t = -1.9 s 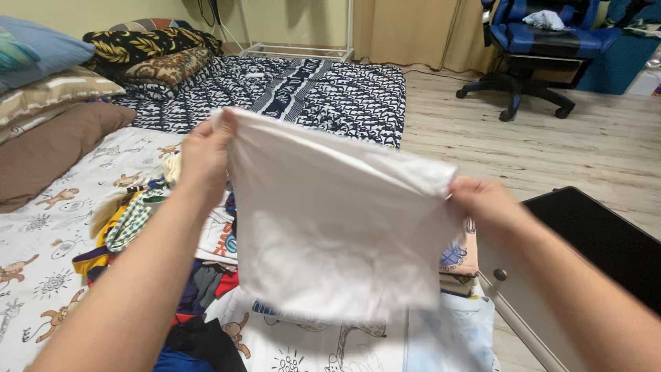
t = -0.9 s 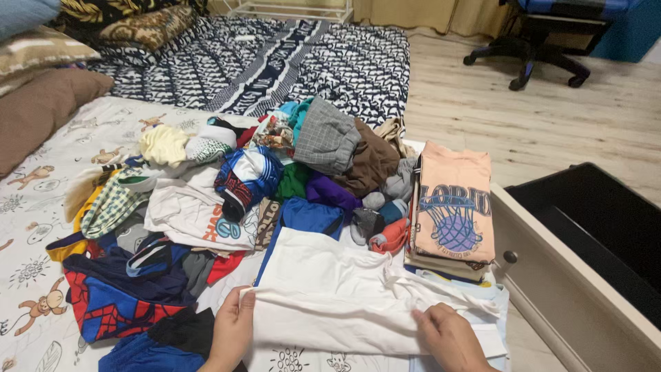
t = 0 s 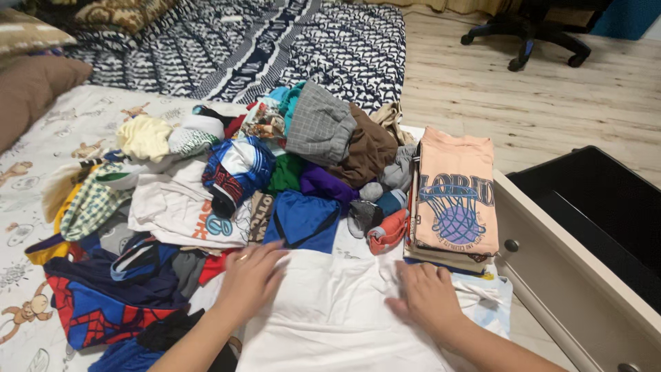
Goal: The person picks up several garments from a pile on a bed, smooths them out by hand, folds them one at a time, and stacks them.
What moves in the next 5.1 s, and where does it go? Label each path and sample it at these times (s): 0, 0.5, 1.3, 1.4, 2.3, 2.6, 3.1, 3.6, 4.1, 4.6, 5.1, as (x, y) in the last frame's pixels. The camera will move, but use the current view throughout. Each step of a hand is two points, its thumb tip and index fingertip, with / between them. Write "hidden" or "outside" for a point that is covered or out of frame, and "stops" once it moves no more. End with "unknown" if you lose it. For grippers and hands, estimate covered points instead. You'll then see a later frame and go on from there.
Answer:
plain white tank top: (341, 315) (345, 319) (379, 369) (378, 366) (358, 363) (323, 351) (329, 361) outside (441, 361) (444, 339) (417, 344)
left hand: (283, 275)/(282, 253) (279, 270)/(268, 251) (269, 340)/(256, 338) (266, 335)/(262, 321) (217, 347)/(221, 298) (220, 352)/(222, 300) (200, 361)/(211, 302) (292, 354)/(292, 272) (374, 340)/(370, 290) (394, 360)/(383, 302) (381, 363)/(362, 304)
right hand: (390, 296)/(401, 266) (405, 289)/(419, 279) (482, 329)/(460, 310) (492, 329)/(474, 309) outside/(490, 365) (342, 322)/(342, 284) (358, 321)/(376, 288) (358, 308)/(352, 284) (419, 310)/(411, 302) (443, 311)/(447, 288) (423, 317)/(432, 283)

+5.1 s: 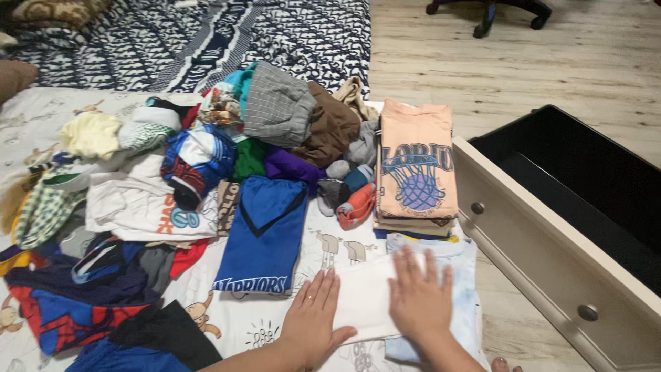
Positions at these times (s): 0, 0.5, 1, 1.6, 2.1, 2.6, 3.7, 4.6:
plain white tank top: (367, 300) (359, 292) (144, 187) (183, 185) (170, 176) (222, 223) stops
white shirt with orange and teal lettering: (150, 207) (150, 207) (150, 207) (150, 207) (150, 207) (150, 207) (299, 128) (367, 246)
left hand: (354, 329)/(333, 277) (358, 315)/(365, 292) (264, 284)/(288, 256) (251, 282)/(268, 262) (287, 285)/(295, 266) (175, 215)/(155, 228) (277, 188)/(246, 138) (238, 332)/(290, 329)
right hand: (393, 283)/(399, 250) (413, 265)/(383, 317) (310, 170)/(289, 173) (298, 193)/(293, 196) (247, 230)/(245, 208) (274, 231)/(274, 215) (338, 48)/(298, 48) (545, 33)/(477, 46)

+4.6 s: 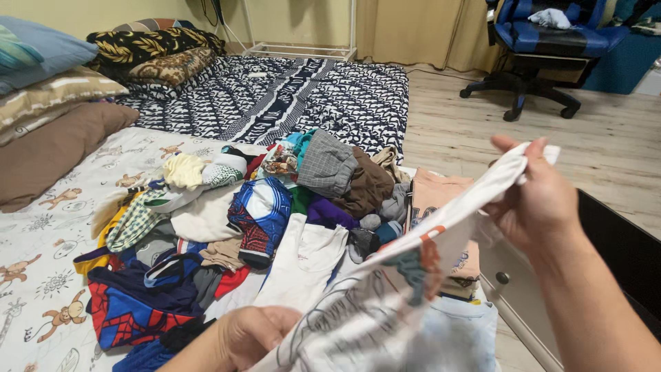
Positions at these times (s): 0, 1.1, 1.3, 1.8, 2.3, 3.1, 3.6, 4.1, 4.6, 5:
white shirt with orange and teal lettering: (398, 284) (383, 235) (395, 262) (395, 258) (461, 288) (442, 284) (462, 293) (463, 295) (452, 249) (373, 225)
left hand: (282, 344)/(324, 350) (284, 222)/(291, 228) (306, 299)/(317, 287) (314, 287)/(328, 278) (354, 271)/(366, 270) (380, 354)/(392, 330) (259, 281)/(259, 298) (367, 354)/(352, 362) (277, 242)/(287, 249) (193, 150)/(199, 159)
right hand: (544, 139)/(493, 140) (553, 138)/(557, 127) (563, 141)/(563, 130) (560, 135)/(559, 118) (482, 161)/(477, 138) (504, 152)/(491, 127) (613, 153)/(616, 135) (541, 169)/(541, 154) (657, 190)/outside (579, 190)/(571, 186)

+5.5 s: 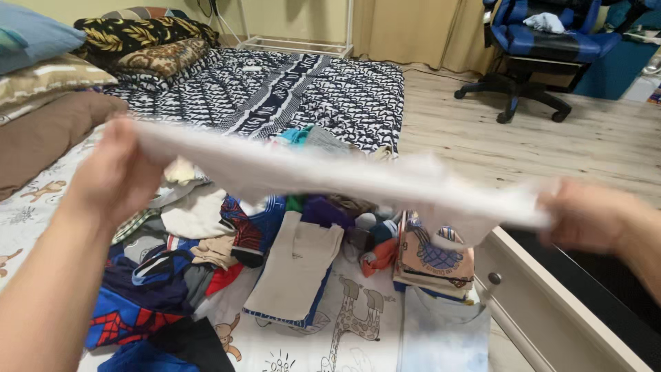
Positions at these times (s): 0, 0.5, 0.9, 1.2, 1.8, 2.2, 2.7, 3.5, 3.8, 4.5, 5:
white shirt with orange and teal lettering: (341, 181) (341, 312) (343, 313) (343, 283) (342, 279) (342, 255) (330, 251) (336, 303) (339, 305) (350, 318) (415, 307)
left hand: (123, 128)/(153, 137) outside (187, 368)/(196, 366) (216, 265)/(218, 270) (229, 298)/(225, 291) (249, 250)/(252, 238) (261, 236)/(262, 232) (241, 296)/(249, 317) (217, 295)/(228, 299) (232, 299)/(245, 289) (385, 321)/(385, 285)
right hand: (536, 196)/(533, 198) outside/(506, 363) outside (486, 307)/(477, 307) (471, 329)/(472, 322) (409, 259)/(410, 245) (377, 244)/(378, 237) (429, 322)/(418, 296) (466, 324)/(461, 313) (360, 348)/(362, 314) (416, 318)/(405, 313)

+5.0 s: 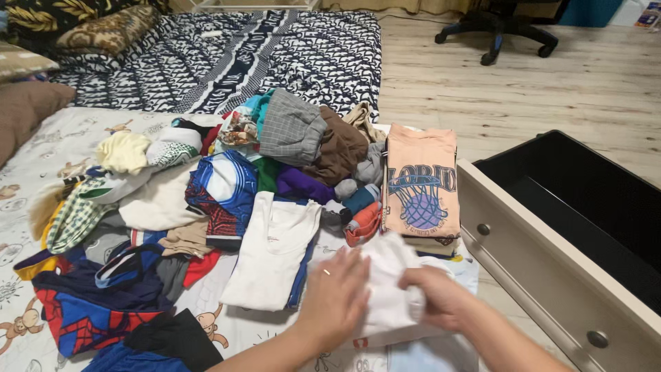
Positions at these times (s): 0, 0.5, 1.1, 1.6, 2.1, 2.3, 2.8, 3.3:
plain white tank top: (272, 253) (272, 253) (272, 253) (272, 253) (272, 253) (252, 245) (269, 261) (332, 292)
white shirt with orange and teal lettering: (384, 289) (394, 295) (370, 289) (373, 289) (332, 302) (329, 309) (278, 333) (278, 333)
left hand: (367, 295)/(365, 257) (383, 325)/(357, 272) (359, 312)/(326, 275) (359, 315)/(379, 291) (347, 360)/(356, 349) (280, 303)/(298, 276) (295, 318)/(304, 274) (346, 367)/(369, 346)
right hand: (403, 286)/(393, 282) (447, 297)/(454, 290) (408, 283)/(420, 251) (408, 251)/(382, 274) (363, 269)/(357, 264) (365, 275)/(395, 251) (339, 244)/(295, 266) (357, 266)/(349, 267)

